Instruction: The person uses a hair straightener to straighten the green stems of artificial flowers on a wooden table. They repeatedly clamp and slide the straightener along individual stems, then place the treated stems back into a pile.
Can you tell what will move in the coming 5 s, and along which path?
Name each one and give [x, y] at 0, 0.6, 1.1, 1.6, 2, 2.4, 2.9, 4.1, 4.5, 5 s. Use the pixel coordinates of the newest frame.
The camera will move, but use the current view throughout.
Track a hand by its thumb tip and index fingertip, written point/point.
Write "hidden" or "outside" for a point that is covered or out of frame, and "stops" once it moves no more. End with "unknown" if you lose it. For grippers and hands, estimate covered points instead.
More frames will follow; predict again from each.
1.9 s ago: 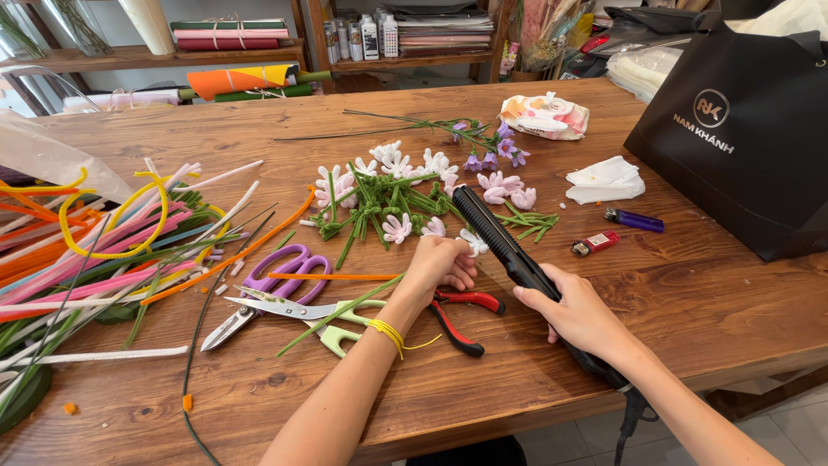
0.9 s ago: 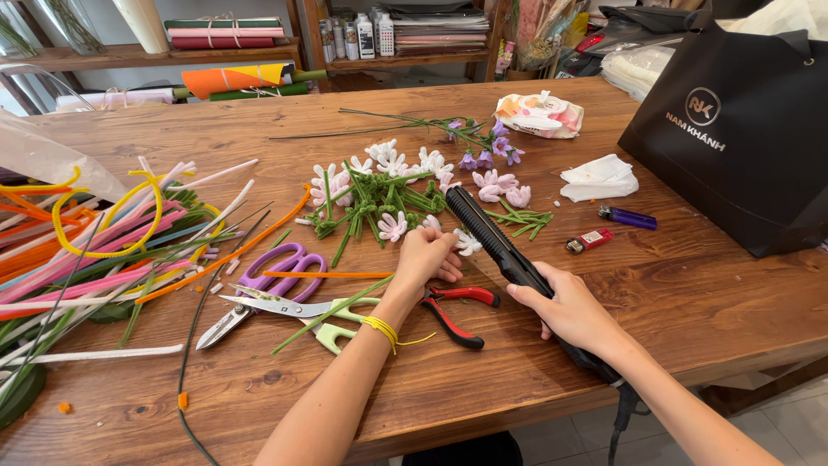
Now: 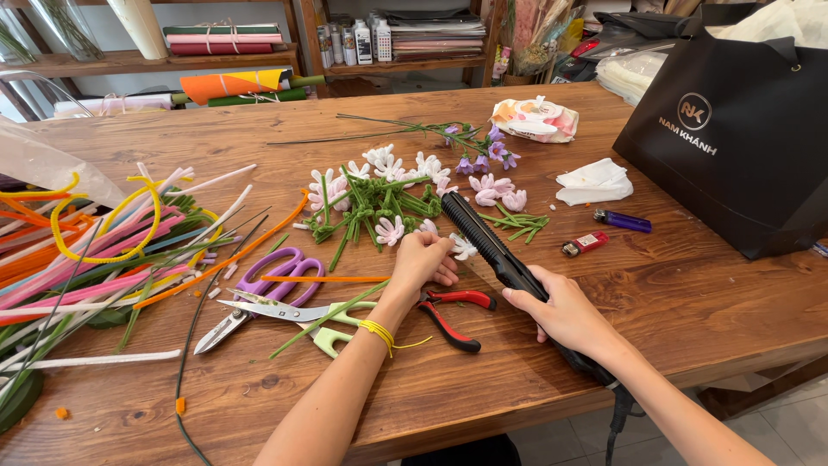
white pipe-cleaner flower: [462, 246] [459, 249] [459, 250] [459, 250] [461, 251] [450, 229] [449, 225] [470, 233] [470, 237] [478, 240]
left hand: [454, 244]/[454, 254] [450, 240]/[450, 245] [449, 241]/[450, 246] [449, 243]/[450, 246] [448, 247]/[451, 251] [430, 232]/[434, 235] [440, 231]/[437, 231] [466, 243]/[468, 244] [469, 243]/[467, 248] [475, 251]/[474, 256]
right hand: [507, 295]/[506, 280] [506, 296]/[505, 282] [505, 298]/[504, 283] [505, 298]/[504, 284] [506, 297]/[505, 282] [515, 290]/[520, 275] [503, 301]/[515, 274] [511, 297]/[512, 273] [513, 298]/[512, 275] [522, 296]/[524, 278]

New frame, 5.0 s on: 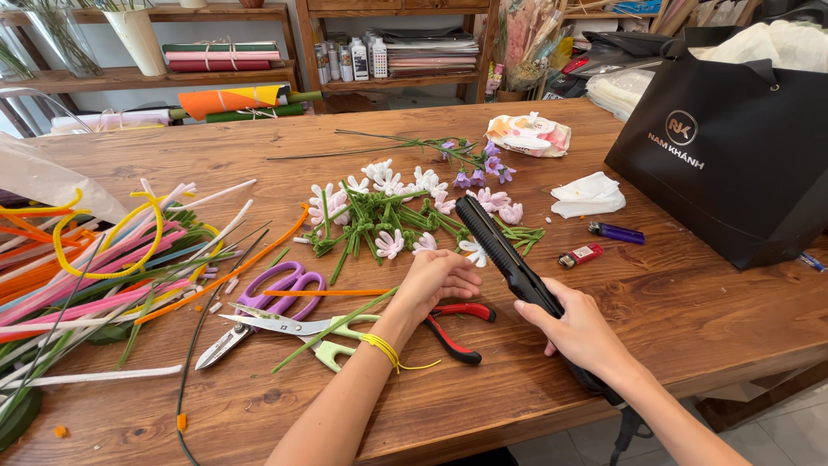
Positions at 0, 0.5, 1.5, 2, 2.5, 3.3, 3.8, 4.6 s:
left hand: [472, 263]/[471, 268] [454, 244]/[462, 260] [452, 245]/[460, 272] [453, 249]/[462, 278] [454, 252]/[462, 278] [464, 258]/[465, 275] [464, 263]/[462, 278] [460, 265]/[459, 277]
right hand: [520, 307]/[521, 290] [529, 305]/[526, 300] [507, 308]/[508, 314] [506, 309]/[506, 314] [506, 310]/[506, 312] [503, 308]/[509, 319] [502, 307]/[511, 314] [502, 308]/[508, 311]

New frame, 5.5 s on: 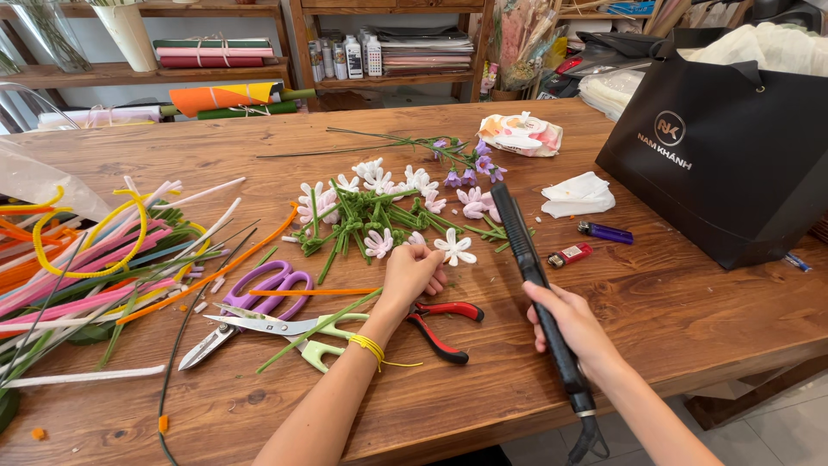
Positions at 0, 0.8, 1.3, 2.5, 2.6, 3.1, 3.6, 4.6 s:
black hair straightener: [537, 287] [527, 305] [540, 314] [538, 306] [539, 306] [537, 304] [550, 283] [554, 293]
white pipe-cleaner flower: [454, 247] [428, 220] [437, 226] [437, 227] [438, 227] [441, 230] [451, 239] [472, 275]
left hand: [441, 260]/[444, 271] [434, 232]/[440, 244] [448, 235]/[445, 252] [448, 238]/[450, 252] [449, 237]/[450, 252] [450, 245]/[451, 257] [441, 241]/[443, 249] [454, 255]/[455, 253]
right hand: [524, 286]/[520, 298] [521, 312]/[515, 316] [535, 318]/[537, 338] [529, 323]/[528, 298] [529, 324]/[530, 294] [527, 319]/[525, 299] [535, 298]/[536, 273] [549, 292]/[538, 303]

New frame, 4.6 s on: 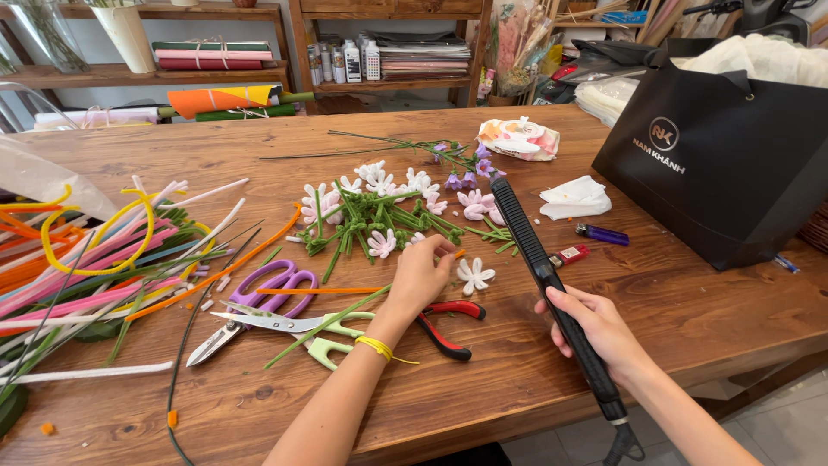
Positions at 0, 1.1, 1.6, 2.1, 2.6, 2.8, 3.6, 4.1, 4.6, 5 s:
black hair straightener: [554, 293] [498, 273] [506, 268] [504, 270] [507, 276] [508, 266] [510, 278] [518, 274] [515, 275] [522, 269]
white pipe-cleaner flower: [475, 274] [322, 142] [352, 146] stops
pale pinkish-white pipe-cleaner flower: [320, 199] [320, 199] [320, 199] hidden hidden hidden hidden [310, 224] [331, 225] [338, 160]
left hand: [455, 256]/[456, 254] [326, 159]/[321, 151] [382, 162]/[373, 151] [374, 165]/[364, 172] [349, 164]/[343, 156] [354, 179]/[341, 175] [337, 217]/[330, 221] [318, 229]/[322, 227] [339, 220]/[324, 216] [331, 167]/[331, 166]
right hand: [548, 292]/[537, 303] [511, 260]/[472, 276] [520, 263]/[475, 279] [520, 262]/[477, 278] [513, 255]/[470, 275] [516, 244]/[478, 276] [518, 249]/[481, 279] [526, 241]/[485, 273] [522, 250]/[478, 274] [524, 245]/[483, 263]

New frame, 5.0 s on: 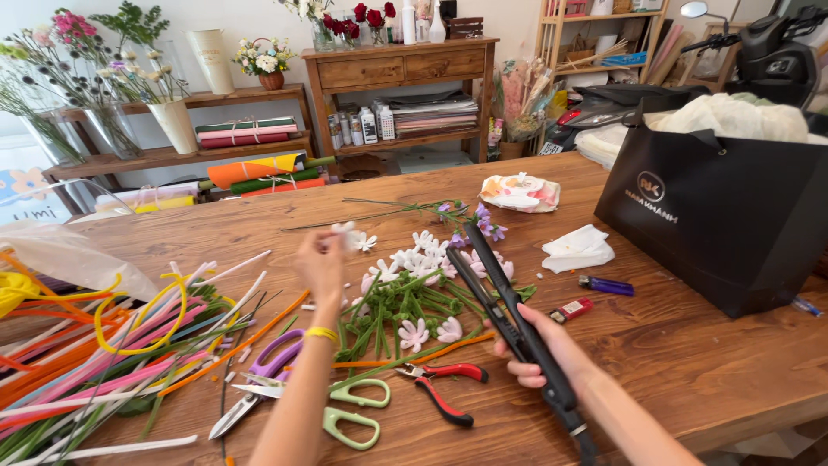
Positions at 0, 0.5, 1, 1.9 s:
pale pinkish-white pipe-cleaner flower: [345, 236] [446, 290] [458, 300] [470, 299]
left hand: [341, 240]/[341, 239] [444, 291]/[440, 288] [461, 299]/[460, 294] [467, 296]/[469, 298]
right hand: [520, 305]/[483, 324] [518, 354]/[525, 319] [505, 358]/[516, 326] [513, 350]/[515, 331]

